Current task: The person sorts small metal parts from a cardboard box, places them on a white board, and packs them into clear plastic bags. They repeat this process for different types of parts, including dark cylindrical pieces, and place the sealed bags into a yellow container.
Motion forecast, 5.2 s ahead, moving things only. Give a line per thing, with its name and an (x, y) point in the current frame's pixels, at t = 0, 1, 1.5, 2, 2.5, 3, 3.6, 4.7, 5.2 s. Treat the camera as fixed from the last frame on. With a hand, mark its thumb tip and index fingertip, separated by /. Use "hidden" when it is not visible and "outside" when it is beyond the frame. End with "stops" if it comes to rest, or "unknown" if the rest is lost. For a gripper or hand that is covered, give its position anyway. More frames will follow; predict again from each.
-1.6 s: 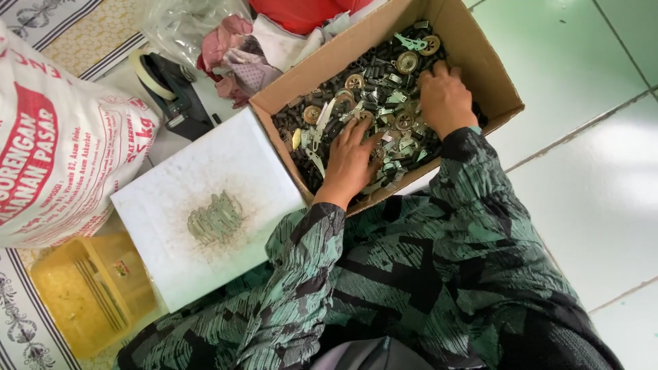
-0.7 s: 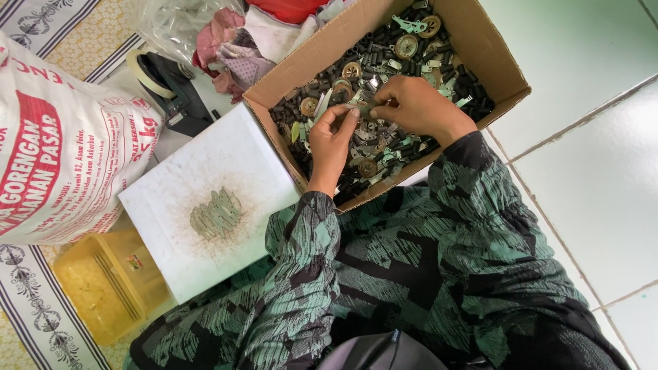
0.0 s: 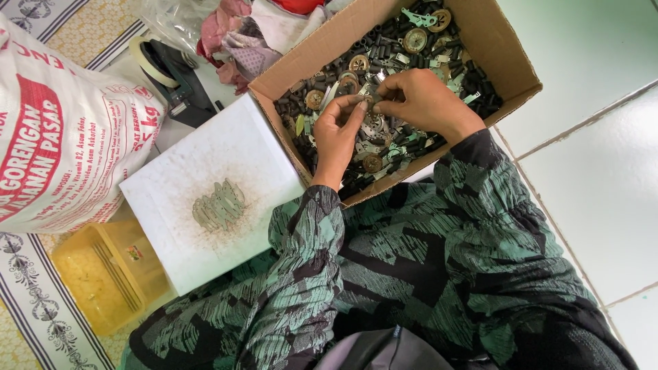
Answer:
pile of flat silver metal parts: (219, 206) (207, 221) (211, 213) (215, 209) (228, 201) (231, 205) (220, 209) (222, 201) (222, 201)
small silver metal part: (368, 96) (211, 221) hidden hidden hidden hidden hidden hidden hidden
left hand: (362, 104)/(362, 99) (180, 243)/(174, 235) (189, 221)/(180, 211) (204, 224)/(187, 209) (198, 228)/(184, 212) (219, 235)/(200, 204) (188, 246)/(163, 230) (121, 281)/(107, 271) (101, 283)/(86, 275)
right hand: (375, 104)/(375, 104) (222, 230)/(214, 219) (204, 227)/(187, 214) (207, 226)/(189, 215) (235, 211)/(228, 195) (234, 207)/(224, 196) (234, 211)/(226, 198) (158, 273)/(137, 261) (186, 242)/(185, 237)

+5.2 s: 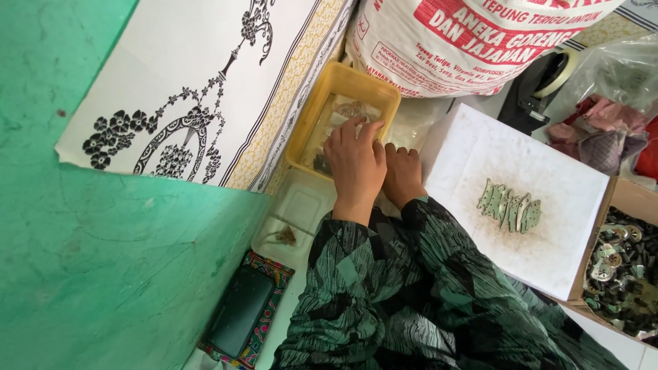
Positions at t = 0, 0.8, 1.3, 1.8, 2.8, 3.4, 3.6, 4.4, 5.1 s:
clear plastic bag: hidden (532, 279) (542, 303) (601, 297) (536, 281) (550, 291) (561, 296) (546, 265) (551, 255)
left hand: (375, 142)/(379, 125) (524, 257)/(506, 251) (529, 293)/(517, 282) (526, 251)/(519, 244) (536, 260)/(532, 264) (551, 280)/(548, 246) (540, 282)/(546, 267) (531, 244)/(536, 243) (528, 236)/(528, 237)
right hand: (384, 170)/(387, 166) (547, 263)/(526, 252) (622, 312)/(609, 292) outside (550, 291)/(561, 281) (569, 272)/(580, 271) (633, 267)/(646, 291) (572, 279)/(575, 281) (617, 249)/(622, 235)

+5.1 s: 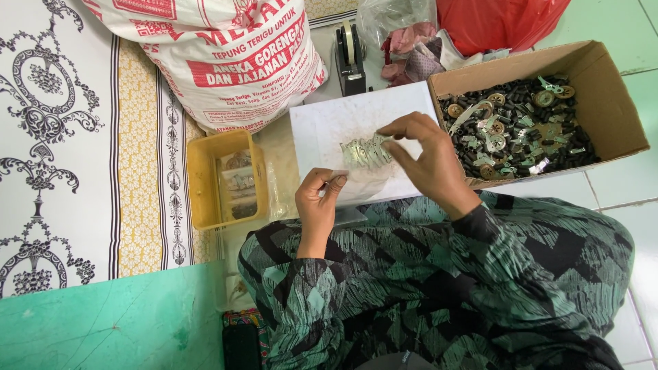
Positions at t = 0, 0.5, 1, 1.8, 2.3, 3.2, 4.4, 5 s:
clear plastic bag: (362, 175) (357, 178) (359, 173) (355, 169) (357, 169) (355, 149) (372, 148) (361, 156)
small bunch of flat metal strips: hidden hidden hidden hidden hidden (380, 140) (412, 122) (395, 130)
left hand: (344, 173)/(347, 173) (328, 165)/(335, 164) (338, 171)/(334, 164) (339, 171)/(338, 166) (338, 169)/(336, 166) (338, 149)/(334, 150) (363, 145)/(358, 141) (351, 147)/(349, 145)
right hand: (386, 144)/(382, 134) (386, 157)/(391, 139) (393, 149)/(394, 141) (376, 152)/(372, 143) (387, 131)/(384, 125) (389, 147)/(391, 144) (405, 126)/(406, 116) (391, 135)/(389, 127)

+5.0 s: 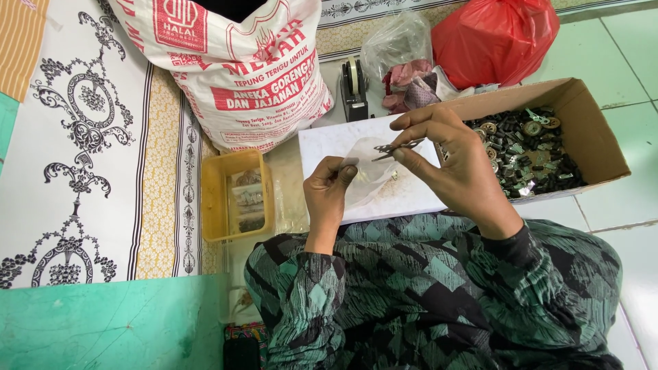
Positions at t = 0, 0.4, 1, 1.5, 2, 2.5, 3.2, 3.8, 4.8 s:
clear plastic bag: (366, 173) (368, 174) (359, 176) (349, 172) (335, 166) (334, 168) (336, 175) (357, 174) (351, 176)
small bunch of flat metal strips: (397, 148) (391, 152) (382, 163) (362, 181) (348, 195) (347, 196) hidden hidden hidden
left hand: (357, 165)/(356, 162) (360, 167)/(357, 164) (346, 165)/(346, 165) (330, 169)/(334, 167) (323, 173)/(323, 172) (322, 175)/(323, 175) (316, 179)/(322, 184) (330, 179)/(334, 182) (330, 180)/(333, 182)
right hand: (394, 152)/(392, 145) (395, 153)/(393, 147) (379, 172)/(382, 161) (367, 159)/(365, 137) (389, 174)/(392, 163) (382, 172)/(382, 161) (377, 171)/(378, 163) (379, 169)/(382, 163) (383, 180)/(383, 172)

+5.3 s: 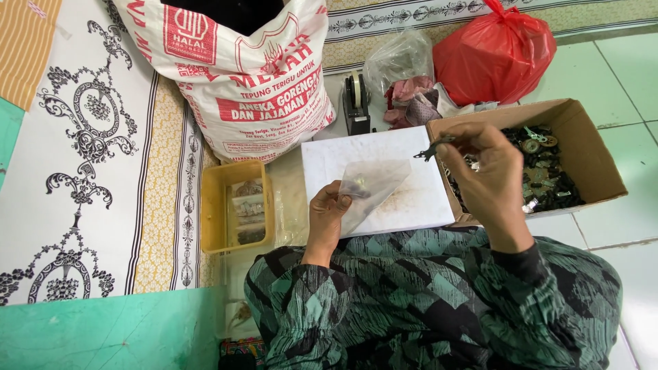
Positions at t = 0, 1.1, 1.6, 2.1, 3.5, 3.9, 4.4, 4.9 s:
clear plastic bag: (370, 191) (358, 201) (348, 188) (382, 182) stops
flat metal lever: (430, 151) (359, 181) hidden hidden hidden hidden hidden hidden
flat metal lever: hidden hidden hidden hidden (417, 185) (421, 176) (441, 151) (402, 162)
left hand: (352, 191)/(355, 191) (344, 192)/(346, 190) (327, 187)/(332, 184) (356, 182)/(362, 178) (354, 184)/(357, 178) (356, 185)/(359, 179) (359, 183)/(362, 178) (358, 191)/(364, 186)
right hand: (442, 147)/(448, 135) (364, 184)/(364, 176) (362, 193)/(363, 179) (406, 188)/(418, 184) (417, 176)/(418, 166) (421, 172)/(420, 164) (453, 146)/(458, 126) (402, 158)/(399, 147)

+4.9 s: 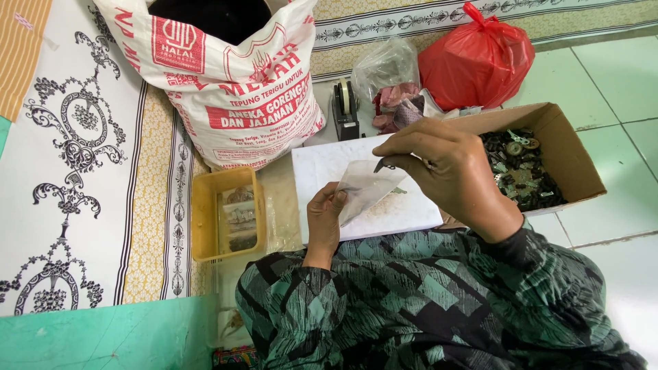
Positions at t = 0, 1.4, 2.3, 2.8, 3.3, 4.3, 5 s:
clear plastic bag: (367, 187) (361, 184) (359, 181) (363, 178) (351, 186) (360, 183) (363, 177)
flat metal lever: hidden hidden (397, 176) (404, 150) hidden hidden hidden
left hand: (345, 193)/(351, 188) (337, 185)/(341, 182) (337, 186)/(339, 180) (339, 187)/(342, 181) (338, 189)/(337, 182) (342, 186)/(345, 179) (342, 186)/(342, 190)
right hand: (383, 160)/(380, 149) (388, 197)/(391, 193) (401, 175)/(401, 169) (405, 144)/(414, 131) (380, 158)/(378, 149) (373, 155)/(377, 146) (396, 184)/(400, 169)

